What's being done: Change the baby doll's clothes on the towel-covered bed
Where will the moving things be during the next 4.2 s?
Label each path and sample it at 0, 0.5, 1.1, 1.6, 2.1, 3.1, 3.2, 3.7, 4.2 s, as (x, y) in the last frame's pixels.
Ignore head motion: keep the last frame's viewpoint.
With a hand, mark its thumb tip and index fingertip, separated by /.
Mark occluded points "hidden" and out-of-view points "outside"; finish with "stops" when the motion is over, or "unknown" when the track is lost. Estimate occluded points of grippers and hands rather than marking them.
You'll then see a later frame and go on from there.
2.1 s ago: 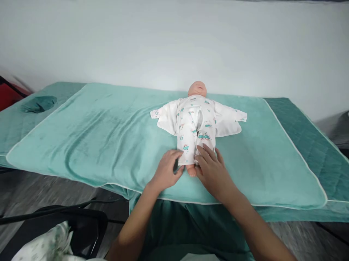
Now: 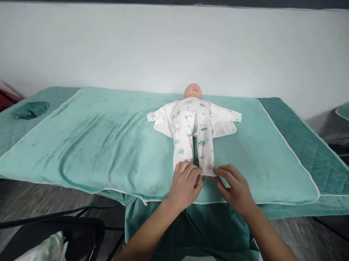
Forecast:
left hand: (199, 175)/(202, 175) (191, 171)/(190, 164) (179, 170)/(182, 162) (181, 169)/(185, 162) (176, 174)/(180, 172) (178, 139)/(183, 136) (179, 138)/(184, 133) (183, 141)/(182, 135) (182, 140)/(181, 134)
right hand: (216, 176)/(213, 174) (212, 179)/(211, 176) (212, 173)/(210, 167) (206, 175)/(203, 167) (206, 174)/(203, 169) (207, 141)/(203, 135) (206, 140)/(202, 134) (202, 138)/(199, 133) (201, 139)/(198, 134)

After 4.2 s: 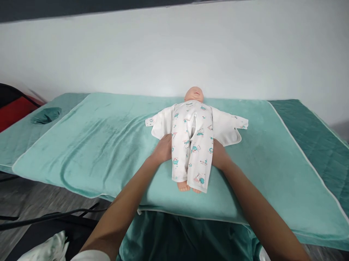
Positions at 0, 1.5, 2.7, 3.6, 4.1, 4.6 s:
white printed baby shirt: (194, 115) (191, 119) (189, 123) (194, 129) stops
left hand: (180, 148)/(179, 142) (159, 140)/(160, 138) (188, 132)/(189, 137) (194, 99)/(194, 101) (193, 101)/(192, 102) (195, 102)/(193, 101)
right hand: (200, 149)/(197, 143) (229, 131)/(234, 132) (193, 104)/(198, 108) (197, 101)/(197, 103) (193, 104)/(193, 104) (191, 110)/(193, 105)

